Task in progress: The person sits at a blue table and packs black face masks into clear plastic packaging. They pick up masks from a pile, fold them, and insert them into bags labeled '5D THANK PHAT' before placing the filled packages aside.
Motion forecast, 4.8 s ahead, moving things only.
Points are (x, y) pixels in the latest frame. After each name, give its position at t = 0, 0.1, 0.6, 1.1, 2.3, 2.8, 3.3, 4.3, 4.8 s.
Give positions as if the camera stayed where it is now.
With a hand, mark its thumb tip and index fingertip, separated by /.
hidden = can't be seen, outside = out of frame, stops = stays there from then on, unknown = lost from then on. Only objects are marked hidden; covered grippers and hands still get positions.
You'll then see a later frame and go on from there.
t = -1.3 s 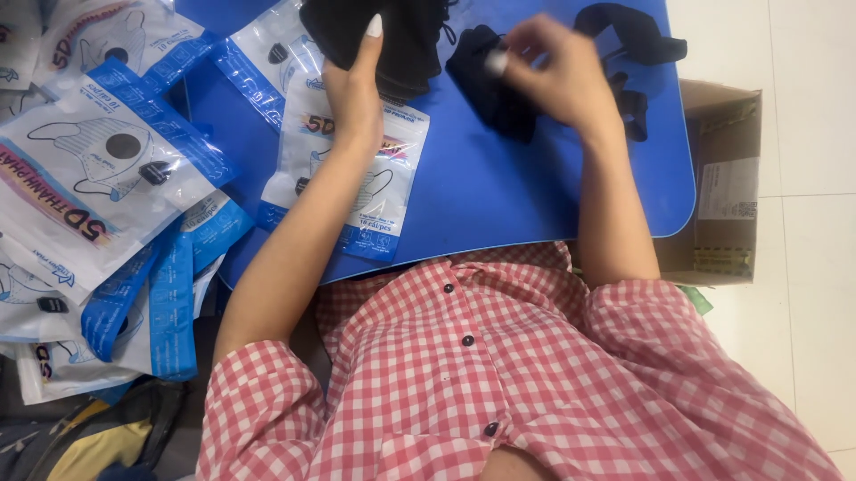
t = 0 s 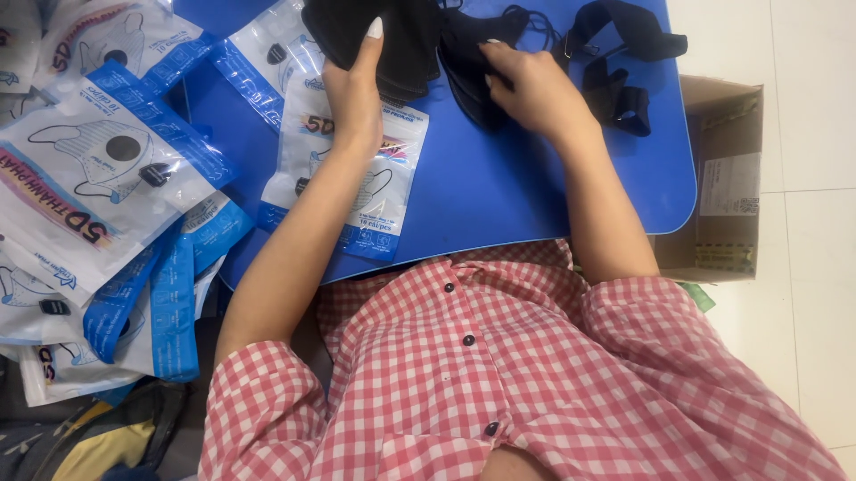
stack of black face masks: (381, 40) (381, 40) (402, 43) (386, 41) (459, 28) (441, 59) (465, 47) (527, 23) (539, 24)
white and blue plastic mask bag: (272, 60) (272, 60) (272, 60) (272, 60) (272, 60) (272, 60) (272, 60) (328, 56) (325, 27)
white and blue plastic mask bag: (348, 167) (348, 167) (348, 167) (348, 167) (348, 167) (348, 167) (348, 167) (389, 199) (407, 203)
single black face mask: (475, 56) (475, 56) (436, 44) hidden hidden hidden hidden hidden hidden
left hand: (378, 32)/(341, 41) (377, 31)/(344, 36) (385, 24)/(399, 36) (373, 31)/(344, 43) (421, 32)/outside (391, 46)/outside (415, 5)/(429, 0) (352, 57)/(333, 20) (340, 59)/(370, 52)
right hand: (495, 80)/(480, 47) (500, 75)/(484, 43) (466, 58)/(456, 18) (483, 111)/(486, 42) (472, 56)/(464, 26) (462, 77)/(447, 56) (460, 69)/(458, 43) (513, 32)/(511, 16) (533, 28)/(525, 12)

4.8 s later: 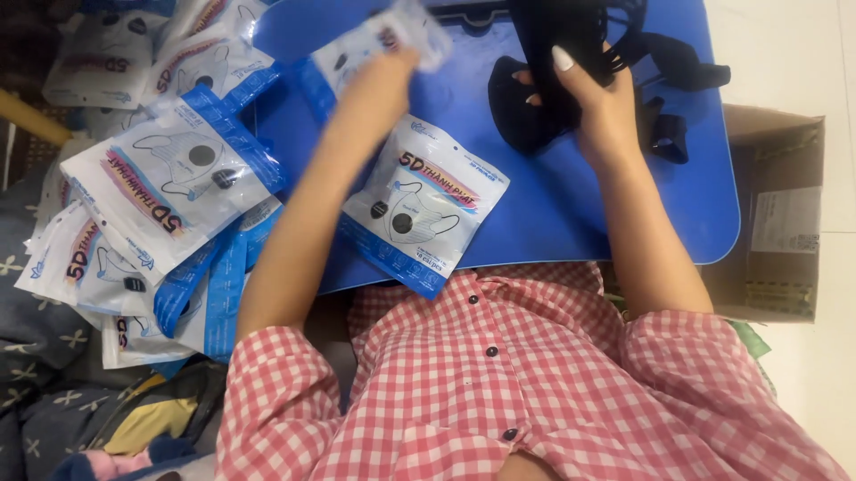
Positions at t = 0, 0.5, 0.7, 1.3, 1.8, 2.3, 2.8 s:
stack of black face masks: (562, 53) (531, 57) (527, 61) (515, 71) (550, 60) (518, 73) hidden
white and blue plastic mask bag: (372, 56) (435, 47) (475, 41) (470, 46) (466, 50) (414, 35) (486, 62)
right hand: (554, 57)/(550, 43) (536, 42)/(504, 35) (537, 46)/(495, 45) (518, 70)/(493, 82) (539, 55)/(533, 71) (513, 76)/(513, 73) (490, 122)/(479, 117)

